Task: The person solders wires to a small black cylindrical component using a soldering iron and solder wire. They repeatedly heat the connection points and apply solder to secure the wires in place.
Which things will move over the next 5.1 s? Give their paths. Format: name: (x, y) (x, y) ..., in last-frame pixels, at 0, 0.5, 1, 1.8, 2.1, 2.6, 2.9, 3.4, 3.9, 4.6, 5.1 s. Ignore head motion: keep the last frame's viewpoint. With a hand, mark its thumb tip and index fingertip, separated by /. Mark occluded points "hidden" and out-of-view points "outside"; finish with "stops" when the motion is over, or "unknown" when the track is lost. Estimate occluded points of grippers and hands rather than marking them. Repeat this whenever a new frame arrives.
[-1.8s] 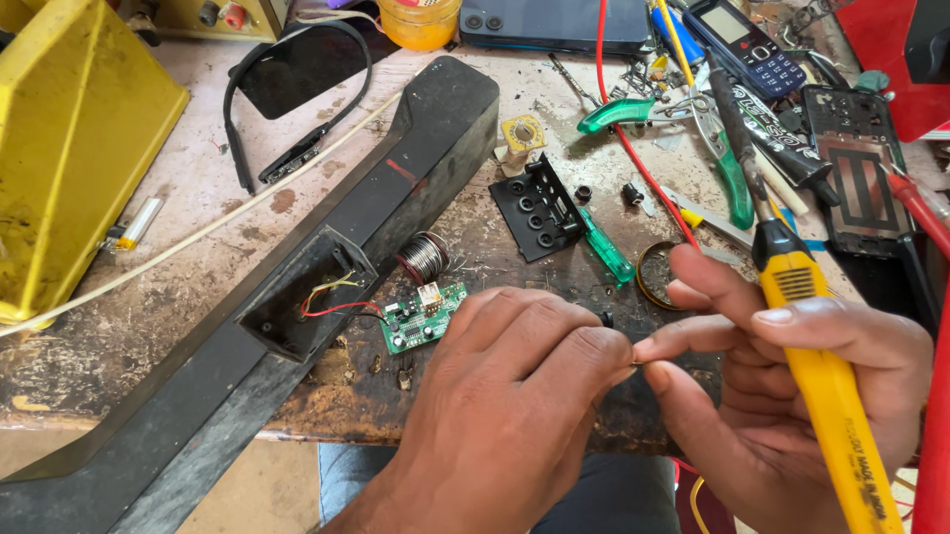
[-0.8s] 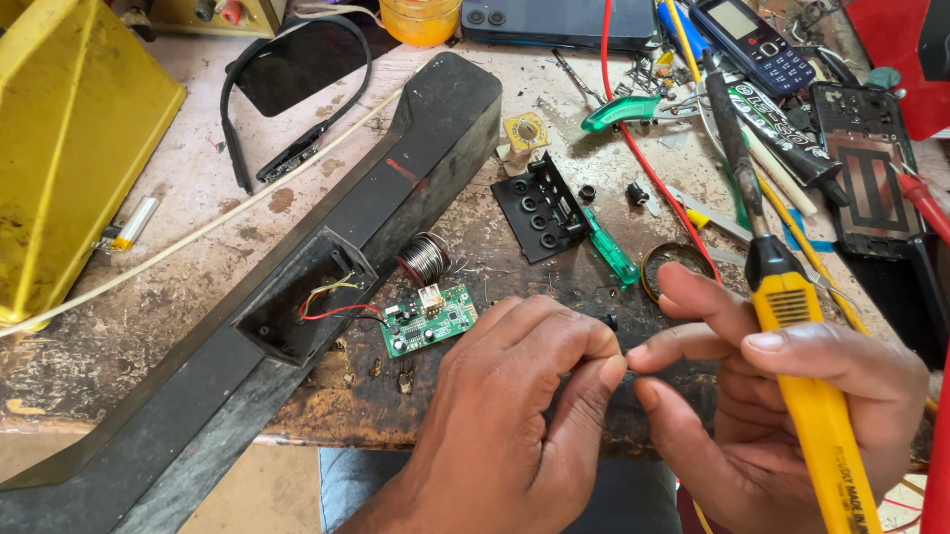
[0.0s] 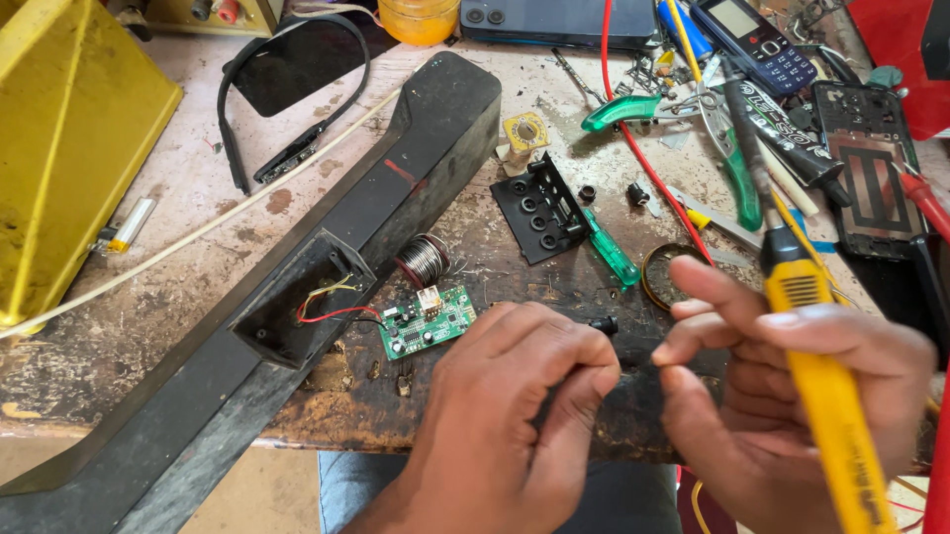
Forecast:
yellow soldering iron: (793, 274) (775, 291) (824, 277) (922, 370) (931, 375) (942, 383) (857, 420) (829, 407) (811, 401) (785, 394) (809, 393)
short thin wire: (623, 369) (626, 370) (621, 361) (601, 355) (595, 350) (592, 347) (591, 346) hidden hidden hidden hidden
left hand: (602, 375)/(601, 364) (607, 370)/(597, 369) (597, 369)/(594, 353) (589, 372)/(584, 353) (581, 368)/(580, 347) (577, 364)/(574, 344) (569, 364)/(575, 348) (572, 369)/(571, 366) (577, 364)/(575, 365) (543, 381)/(572, 338) (556, 378)/(579, 351)
right hand: (677, 369)/(785, 302) (646, 392)/(756, 331) (715, 354)/(807, 292) outside/(932, 371) outside/(934, 380) outside/(916, 390) (929, 438)/(880, 421) (892, 420)/(870, 417) (871, 411)/(858, 405) (839, 404)/(834, 391) (871, 409)/(857, 394)

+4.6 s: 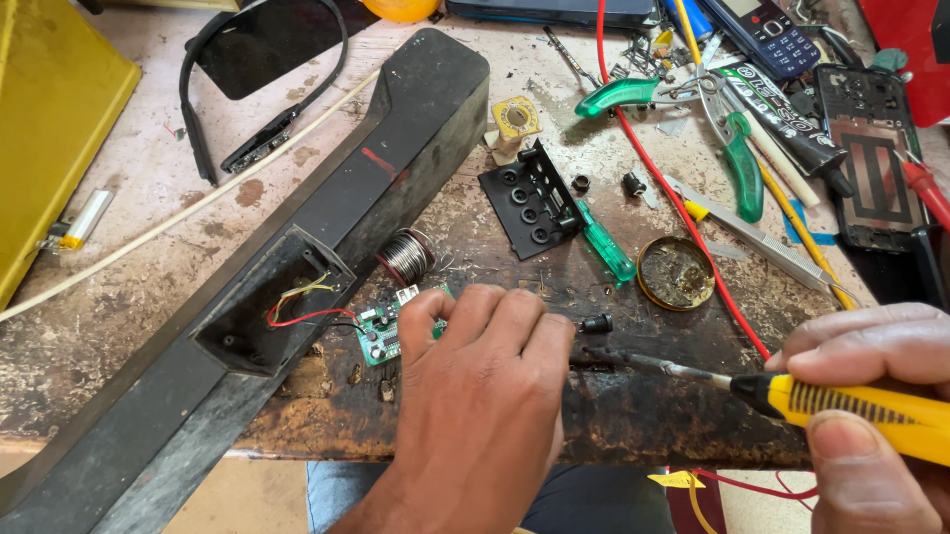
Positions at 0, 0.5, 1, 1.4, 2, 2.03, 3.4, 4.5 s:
yellow soldering iron: (779, 396) (803, 392) (787, 389) (759, 376) (756, 374) (756, 374) (774, 378) (768, 387)
right hand: (836, 408)/(829, 392) (867, 411)/(851, 393) (837, 400)/(826, 384) (802, 389)/(799, 354) (795, 388)/(791, 338) (795, 388)/(791, 337) (825, 392)/(827, 370) (819, 405)/(815, 368)

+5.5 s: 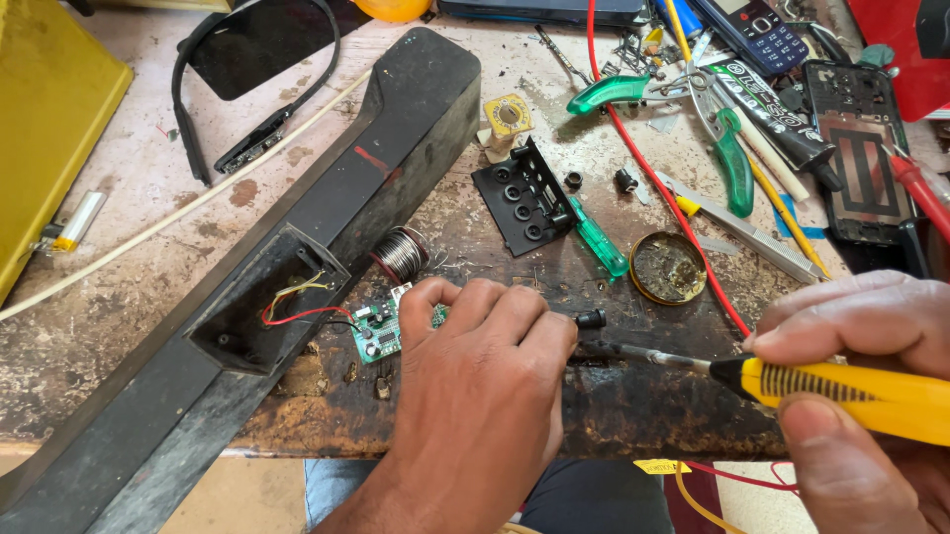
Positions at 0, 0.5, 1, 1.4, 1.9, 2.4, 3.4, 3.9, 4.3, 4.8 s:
yellow soldering iron: (754, 378) (838, 399) (744, 326) (685, 314) (907, 353) (913, 365) (895, 359) (906, 364) (833, 413) (798, 401)
short thin wire: hidden hidden (598, 356) (603, 358) (578, 346) (583, 344) (578, 340) (577, 340) (577, 342) hidden
left hand: (536, 375)/(563, 347) (544, 372)/(558, 347) (578, 357)/(574, 351) (591, 363)/(585, 352) (567, 363)/(564, 351) (566, 359)/(560, 358) (564, 353)/(556, 352) (564, 353)/(555, 351) (565, 348)/(557, 353) (555, 356)/(545, 358)
right hand: (798, 401)/(794, 356) (914, 421)/(878, 408) (652, 381)/(723, 348) (630, 363)/(672, 341) (838, 382)/(857, 362) (934, 396)/(886, 389) (923, 386)/(886, 383) (926, 390)/(889, 385) (892, 428)/(862, 415) (837, 412)/(840, 399)

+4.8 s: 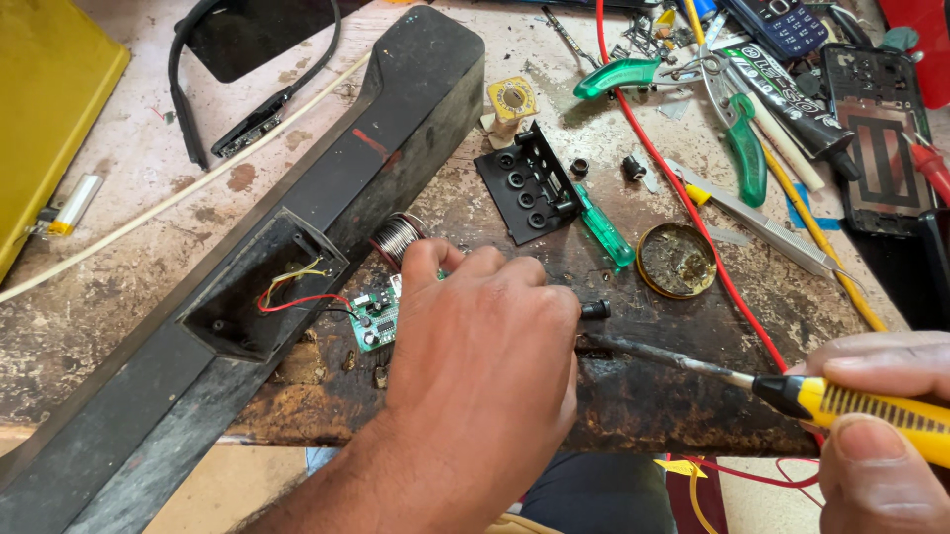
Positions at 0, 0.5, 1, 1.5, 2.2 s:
yellow soldering iron: (809, 398) (796, 397) (781, 401) (760, 330) (762, 341)
right hand: (850, 410)/(852, 397) (843, 411)/(835, 393) (809, 416)/(816, 382) (808, 359)/(798, 308) (806, 369)/(801, 305)

